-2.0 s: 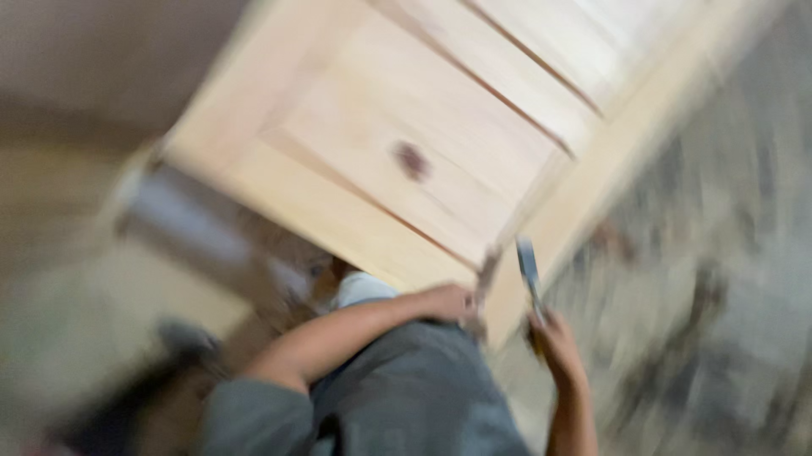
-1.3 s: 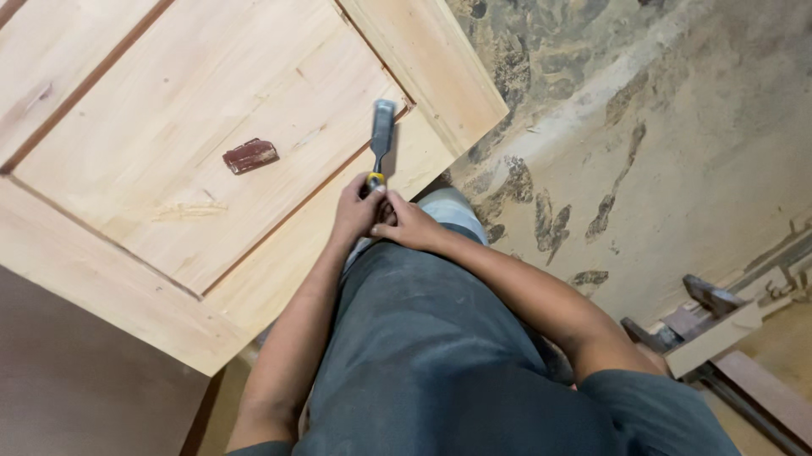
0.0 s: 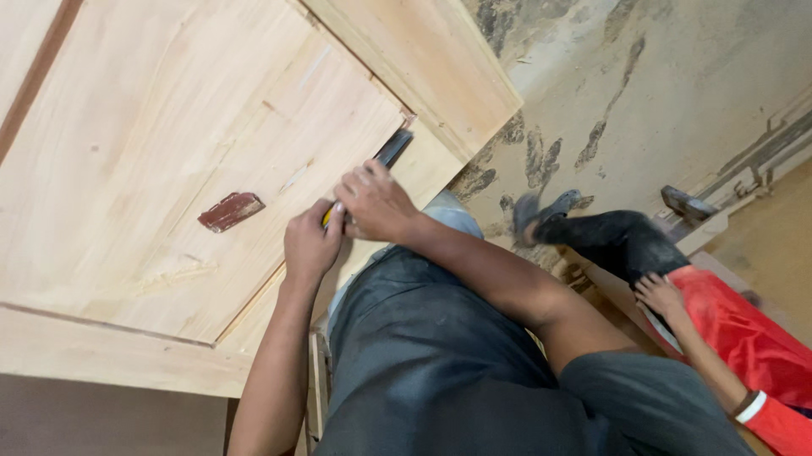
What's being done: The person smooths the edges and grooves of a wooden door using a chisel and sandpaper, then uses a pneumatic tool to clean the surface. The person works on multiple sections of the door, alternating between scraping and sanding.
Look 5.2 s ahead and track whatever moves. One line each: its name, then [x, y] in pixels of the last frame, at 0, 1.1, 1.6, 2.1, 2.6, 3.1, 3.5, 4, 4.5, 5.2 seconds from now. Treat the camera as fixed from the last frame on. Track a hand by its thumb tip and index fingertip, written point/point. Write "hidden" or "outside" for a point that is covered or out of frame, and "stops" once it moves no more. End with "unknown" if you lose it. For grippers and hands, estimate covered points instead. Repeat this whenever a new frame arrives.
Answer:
chisel with yellow and black handle: [368, 175] [374, 172] [374, 171] [381, 170] [140, 154] [106, 210] [91, 206] stops
folded reddish-brown sandpaper: [231, 212] [231, 212] [231, 212] [231, 212] [231, 212] [331, 148] [410, 97] [393, 176] [372, 126] [386, 102]
left hand: [341, 203]/[336, 212] [351, 203]/[345, 211] [353, 195]/[348, 207] [361, 199]/[355, 207] [191, 183]/[186, 198] [147, 217]/[145, 239] [243, 185]/[203, 174] [402, 159]/[400, 160] [375, 125]/[364, 122] [388, 112]/[380, 106]
right hand: [342, 220]/[343, 195] [352, 216]/[353, 194] [355, 211]/[358, 189] [365, 210]/[357, 187] [316, 209]/[299, 176] [265, 209]/[258, 198] [399, 81]/[388, 80] [398, 177]/[397, 164] [417, 52]/[418, 25] [429, 34]/outside

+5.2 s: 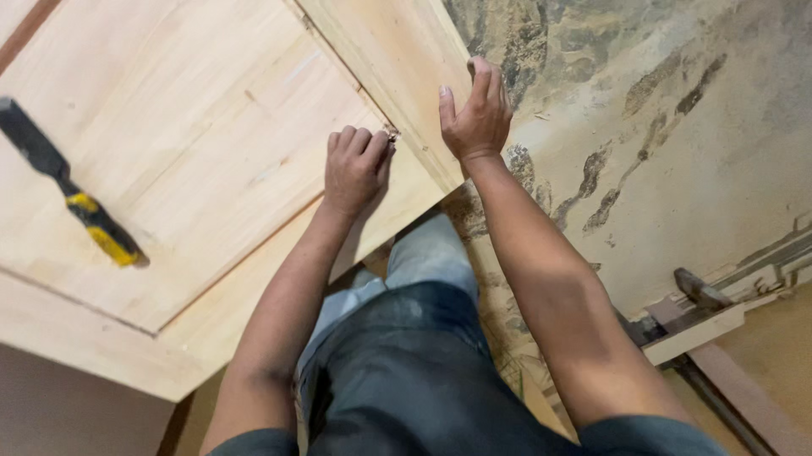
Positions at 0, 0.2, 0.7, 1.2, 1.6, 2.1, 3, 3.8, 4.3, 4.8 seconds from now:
folded reddish-brown sandpaper: [387, 139] [386, 147] [393, 141] [381, 158] [394, 140] [383, 150] [398, 134] [394, 132] [388, 130] [379, 137]
left hand: [391, 149]/[384, 143] [390, 153]/[385, 151] [386, 156]/[381, 150] [390, 152]/[386, 146] [391, 151]/[386, 146] [391, 150]/[387, 144] [396, 134]/[392, 127] [393, 138]/[389, 132] [388, 137]/[383, 133] [386, 145]/[381, 141]

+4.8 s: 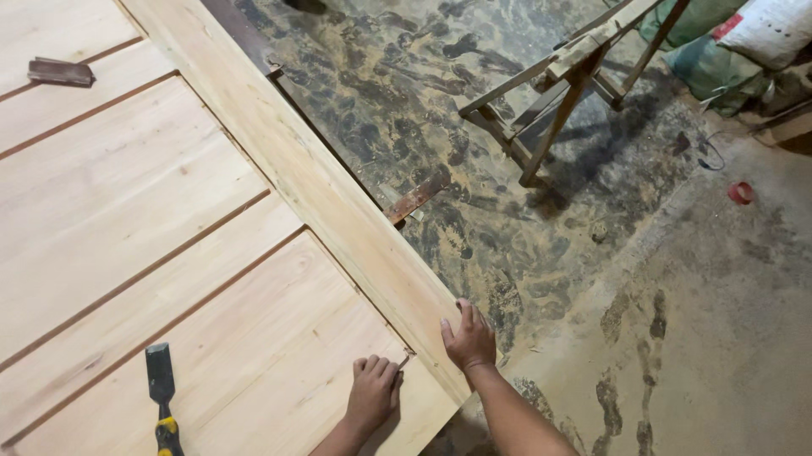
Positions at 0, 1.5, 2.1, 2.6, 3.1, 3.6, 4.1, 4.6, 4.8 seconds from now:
left hand: [404, 375]/[400, 371] [412, 364]/[409, 360] [407, 367]/[403, 363] [406, 361]/[402, 360] [407, 362]/[403, 360] [409, 364]/[404, 361] [416, 357]/[412, 357] [409, 378]/[407, 371] [408, 381]/[404, 378]

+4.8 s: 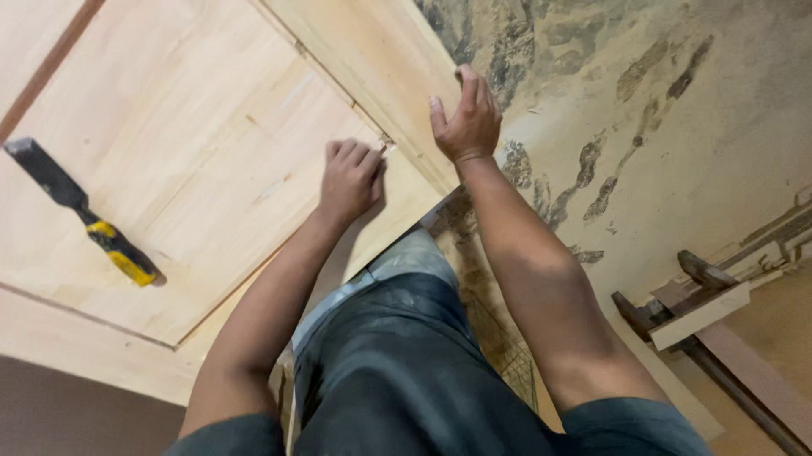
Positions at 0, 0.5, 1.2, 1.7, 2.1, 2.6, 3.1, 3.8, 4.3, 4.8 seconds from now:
folded reddish-brown sandpaper: [381, 152] [391, 151] [383, 138] [378, 128] [376, 143] [379, 146] [382, 140] [381, 132] [382, 134] [382, 145]
left hand: [384, 164]/[379, 161] [390, 159]/[386, 155] [391, 156]/[385, 155] [376, 125]/[367, 123] [376, 139]/[369, 142] stops

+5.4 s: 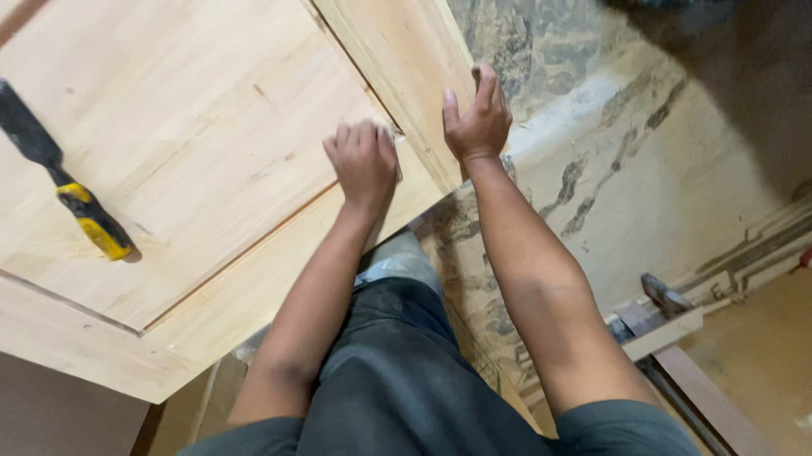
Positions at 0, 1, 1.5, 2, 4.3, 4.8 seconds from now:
folded reddish-brown sandpaper: [391, 134] [352, 203] [405, 162] [416, 155] [386, 104] [393, 115]
left hand: [384, 130]/[379, 134] [356, 197]/[354, 194] [398, 157]/[395, 151] outside unknown
right hand: [450, 90]/[480, 59] [443, 69]/[478, 33] [410, 167]/[403, 158] [427, 153]/[420, 143] [407, 106]/[389, 118] [406, 103]/[392, 120]

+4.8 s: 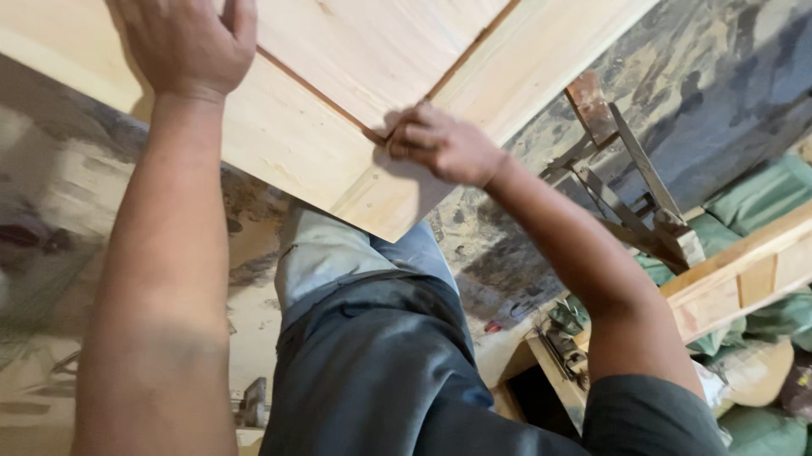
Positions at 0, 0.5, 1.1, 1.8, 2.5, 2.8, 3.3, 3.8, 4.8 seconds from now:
folded reddish-brown sandpaper: [388, 134] [384, 134] outside [524, 22] [513, 28] [516, 24] [514, 27] [513, 24] outside
right hand: [402, 143]/[386, 137] [410, 156]/[394, 144] outside [511, 28]/[540, 17] [503, 32]/[535, 18] [505, 31]/[537, 18] [504, 32]/[532, 22] [504, 30]/[532, 20] outside

